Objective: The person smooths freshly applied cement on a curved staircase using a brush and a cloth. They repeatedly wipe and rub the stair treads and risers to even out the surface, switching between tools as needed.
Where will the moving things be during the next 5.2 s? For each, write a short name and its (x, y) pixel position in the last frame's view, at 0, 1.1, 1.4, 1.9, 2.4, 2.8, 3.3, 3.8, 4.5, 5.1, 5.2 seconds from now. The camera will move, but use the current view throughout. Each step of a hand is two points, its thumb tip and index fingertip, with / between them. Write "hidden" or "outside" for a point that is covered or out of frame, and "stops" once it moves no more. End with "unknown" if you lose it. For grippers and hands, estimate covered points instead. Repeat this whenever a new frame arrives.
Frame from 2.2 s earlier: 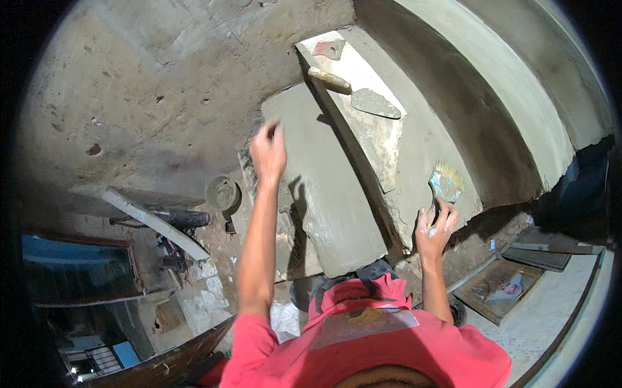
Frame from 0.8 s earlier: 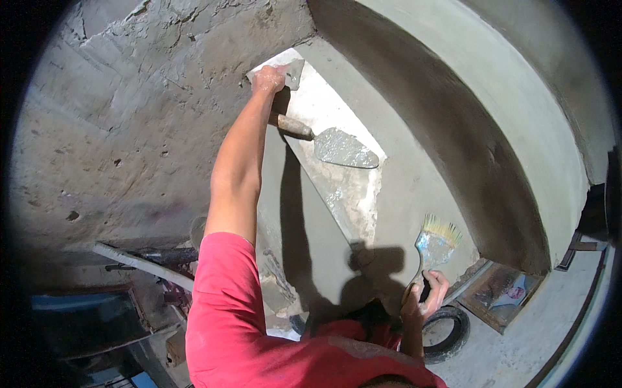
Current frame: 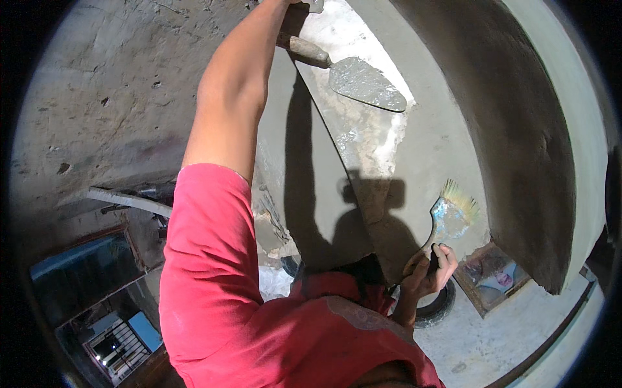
small red and grey scraper: (313, 5) (314, 9) (291, 7) (237, 213) (260, 223) (255, 210) stops
cement-stained cloth: (267, 234) (267, 234) (267, 234) (267, 234) (267, 234) (267, 234) (267, 230) (250, 253) (288, 338) (315, 210) (316, 204)
left hand: (299, 4)/outside (297, 6)/(295, 6) outside (237, 209)/(234, 202) (265, 223)/(263, 218) (264, 216)/(258, 214) (281, 234)/(276, 235) (261, 251)/(257, 250) (292, 313)/(287, 297) (269, 257)/(264, 244) (268, 248)/(266, 236)
right hand: (428, 255)/(437, 246) (430, 258)/(441, 248) (432, 256)/(442, 246) (440, 248)/(446, 239) (450, 241)/(456, 232) (460, 236)/(463, 228) (456, 239)/(458, 231) (449, 244)/(455, 234) (308, 304)/(303, 286) (331, 208)/(333, 186) (330, 201)/(334, 179)

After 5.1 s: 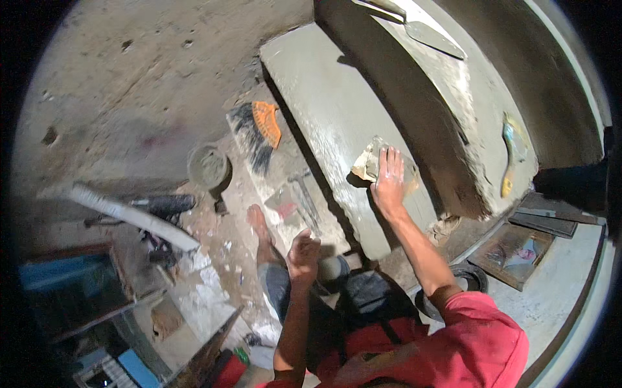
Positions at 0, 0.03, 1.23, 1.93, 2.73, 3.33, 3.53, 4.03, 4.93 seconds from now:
cement-stained cloth: (384, 167) (381, 162) (334, 104) (318, 87) (314, 87) (315, 59) (317, 80) (320, 57) (301, 38)
left hand: (318, 245)/(306, 234) (316, 234)/(306, 225) (302, 154)/(314, 148) (306, 134)/(300, 113) (344, 148)/(337, 122) (296, 114)/(296, 105) (287, 114)/(294, 105) stops
right hand: (380, 182)/(384, 154) (377, 176)/(383, 148) (343, 115)/(333, 89) (334, 103)/(322, 79) (327, 95)/(313, 75) (330, 80)/(318, 59) (326, 89)/(313, 69) (327, 70)/(320, 50) (305, 50)/(306, 37)

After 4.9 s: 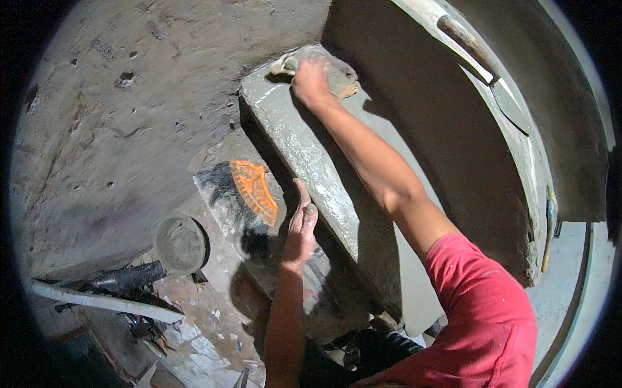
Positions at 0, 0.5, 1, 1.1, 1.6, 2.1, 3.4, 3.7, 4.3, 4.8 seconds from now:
cement-stained cloth: (315, 74) (348, 155) (386, 172) (373, 157) (402, 220) (412, 198) (416, 278) (393, 264) (411, 210) (367, 215)
left hand: (306, 206)/(297, 182) (304, 203)/(297, 179) (293, 208)/(291, 179) (293, 214)/(293, 185) (325, 254)/(327, 231) (331, 259)/(331, 231) unknown
right hand: (305, 88)/(306, 69) (343, 154)/(329, 126) (377, 183)/(371, 151) (370, 189)/(362, 156) (388, 222)/(385, 190) (400, 220)/(404, 189) (406, 280)/(404, 255) (395, 276)/(387, 253) (399, 228)/(392, 200) (374, 238)/(354, 213)

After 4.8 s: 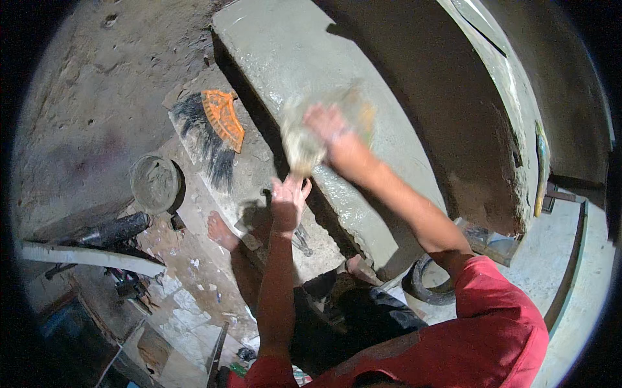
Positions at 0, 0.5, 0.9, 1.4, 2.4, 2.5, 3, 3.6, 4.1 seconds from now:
cement-stained cloth: (326, 126) (353, 82) (430, 258) (429, 249) (445, 163) (439, 134) (464, 110) (437, 141) (458, 253)
left hand: (263, 174)/(293, 157) (248, 180)/(291, 150) (249, 187)/(275, 164) (386, 320)/(385, 272) (456, 192)/(446, 195) (455, 158)/(447, 159) (485, 131)/(477, 108) (439, 149)/(434, 149) (432, 267)/(424, 232)
right hand: (335, 154)/(310, 122) (360, 103)/(347, 75) (428, 262)/(422, 238) (451, 240)/(432, 227) (530, 101)/(528, 81) (501, 67)/(500, 37) (510, 99)/(486, 51) (502, 93)/(481, 56) (520, 264)/(538, 211)

